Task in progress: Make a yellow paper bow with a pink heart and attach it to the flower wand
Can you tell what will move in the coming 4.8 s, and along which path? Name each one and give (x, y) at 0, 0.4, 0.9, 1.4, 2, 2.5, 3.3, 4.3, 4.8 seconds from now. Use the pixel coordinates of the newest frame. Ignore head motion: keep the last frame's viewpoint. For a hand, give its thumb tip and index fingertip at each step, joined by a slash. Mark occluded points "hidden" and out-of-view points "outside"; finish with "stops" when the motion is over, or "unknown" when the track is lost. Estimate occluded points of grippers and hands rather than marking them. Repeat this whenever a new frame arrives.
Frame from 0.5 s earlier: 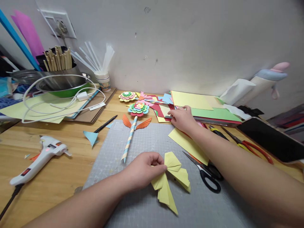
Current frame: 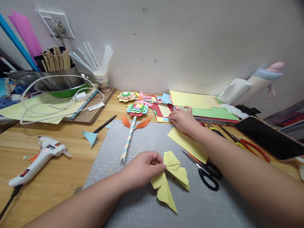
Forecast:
yellow folded paper bow: (167, 177) (167, 175) (169, 174) (169, 174) (166, 169) (161, 185) (161, 174) (159, 149) (159, 149)
small pink paper square: hidden (195, 124) (195, 123) (195, 122) (197, 118) (165, 166) (168, 160) (180, 164) (183, 165)
left hand: (168, 168)/(164, 169) (167, 166)/(164, 170) (170, 166)/(165, 168) (169, 166)/(165, 169) (167, 168)/(168, 163) (163, 178)/(168, 170) (160, 155)/(161, 143) (169, 167)/(169, 167) (171, 173)/(170, 176)
right hand: (171, 119)/(170, 123) (210, 114)/(208, 110) (195, 124)/(197, 125) (200, 124)/(199, 128) (205, 118)/(200, 120) (176, 176)/(167, 170) (174, 166)/(169, 165) (183, 181)/(178, 150) (188, 176)/(179, 155)

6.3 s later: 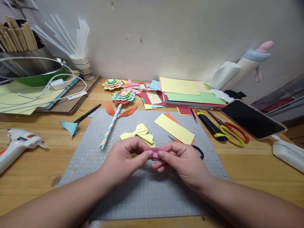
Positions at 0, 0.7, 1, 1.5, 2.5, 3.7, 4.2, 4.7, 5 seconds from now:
small pink paper square: (155, 153) (156, 153) (156, 152) (157, 152) (157, 155) (160, 178) (158, 176) (161, 162) (154, 161)
left hand: (153, 152)/(149, 156) (152, 153)/(149, 158) (152, 152)/(148, 157) (152, 151)/(149, 157) (155, 154)/(149, 160) (157, 173)/(150, 176) (164, 177)/(153, 178) (160, 163)/(154, 167) (151, 160)/(150, 164)
right hand: (157, 152)/(155, 154) (159, 151)/(155, 156) (157, 156)/(159, 159) (158, 154)/(159, 159) (157, 156)/(160, 163) (159, 169)/(167, 178) (160, 175)/(171, 183) (162, 162)/(171, 175) (160, 170)/(156, 166)

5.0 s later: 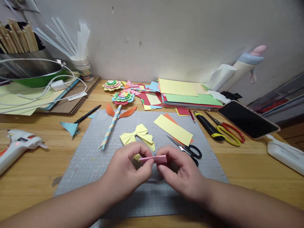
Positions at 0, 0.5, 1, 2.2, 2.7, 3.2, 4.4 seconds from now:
small pink paper square: (154, 160) (152, 168) (156, 159) (158, 164) (158, 169) (155, 154) (155, 170)
left hand: (151, 159)/(150, 163) (151, 167)/(150, 174) (152, 158)/(149, 165) (153, 162)/(151, 173) (154, 170)/(153, 179) (150, 150)/(144, 163) (146, 169)/(143, 175)
right hand: (160, 168)/(156, 165) (159, 165)/(159, 172) (166, 157)/(163, 160) (163, 164)/(159, 168) (167, 170)/(164, 171) (165, 150)/(163, 153) (161, 169)/(166, 186)

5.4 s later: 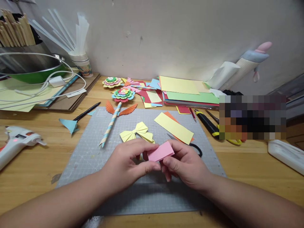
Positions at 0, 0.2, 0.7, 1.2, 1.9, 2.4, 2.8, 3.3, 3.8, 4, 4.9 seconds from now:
small pink paper square: (161, 152) (162, 153) (166, 158) (158, 156) (156, 152) (157, 153) (156, 155) stops
left hand: (160, 166)/(161, 152) (156, 156)/(160, 155) (143, 159)/(160, 145) (159, 168)/(156, 161) (155, 151)/(144, 156) (156, 153)/(150, 158) (160, 158)/(153, 158) (161, 156)/(151, 164) (162, 155)/(153, 166) (161, 157)/(149, 168) (162, 156)/(151, 168)
right hand: (162, 159)/(159, 159) (161, 154)/(160, 158) (163, 148)/(165, 156) (158, 149)/(157, 157) (157, 166)/(154, 158) (157, 160)/(157, 165) (158, 159)/(155, 163) (157, 158)/(157, 165) (157, 158)/(159, 168) stops

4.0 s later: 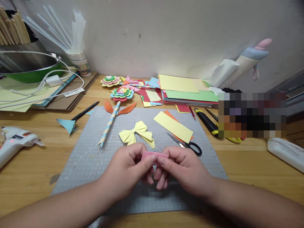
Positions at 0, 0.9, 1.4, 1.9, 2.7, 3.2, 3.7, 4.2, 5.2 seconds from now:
small pink paper square: (155, 156) (156, 156) (155, 163) (159, 164) (157, 156) (158, 158) (155, 165) (158, 157) (170, 150)
left hand: (160, 156)/(149, 168) (161, 155)/(151, 168) (160, 159)/(151, 168) (164, 164)/(153, 170) (159, 158)/(154, 163) (152, 160)/(152, 166) (152, 164)/(154, 170) (152, 157)/(150, 166) (141, 152)/(141, 157)
right hand: (156, 158)/(159, 169) (157, 158)/(160, 169) (153, 166)/(161, 179) (160, 165)/(169, 181) (157, 162)/(162, 177) (163, 158)/(163, 165) (164, 165)/(159, 171) (176, 146)/(176, 152) (173, 146)/(178, 157)

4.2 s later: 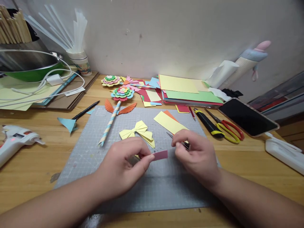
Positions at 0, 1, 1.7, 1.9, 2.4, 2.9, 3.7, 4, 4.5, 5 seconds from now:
small pink paper square: (158, 156) (170, 149) (159, 145) (158, 147) (156, 149) (159, 153) (159, 165) (163, 156) (159, 151) (158, 149)
left hand: (152, 156)/(150, 165) (142, 150)/(141, 156) (152, 150)/(156, 141) (147, 145)/(155, 131) (148, 155)/(156, 152) (153, 160)/(156, 157) (150, 153)/(151, 166) (152, 154)/(156, 159) (155, 157)/(153, 157) (156, 162)/(149, 161)
right hand: (176, 145)/(175, 151) (173, 145)/(178, 156) (161, 149)/(158, 148) (162, 145)/(156, 145) (160, 147)/(156, 153) (163, 144)/(167, 148) (158, 162)/(158, 161) (161, 155)/(160, 155) (163, 147)/(160, 142) (164, 157)/(166, 156)

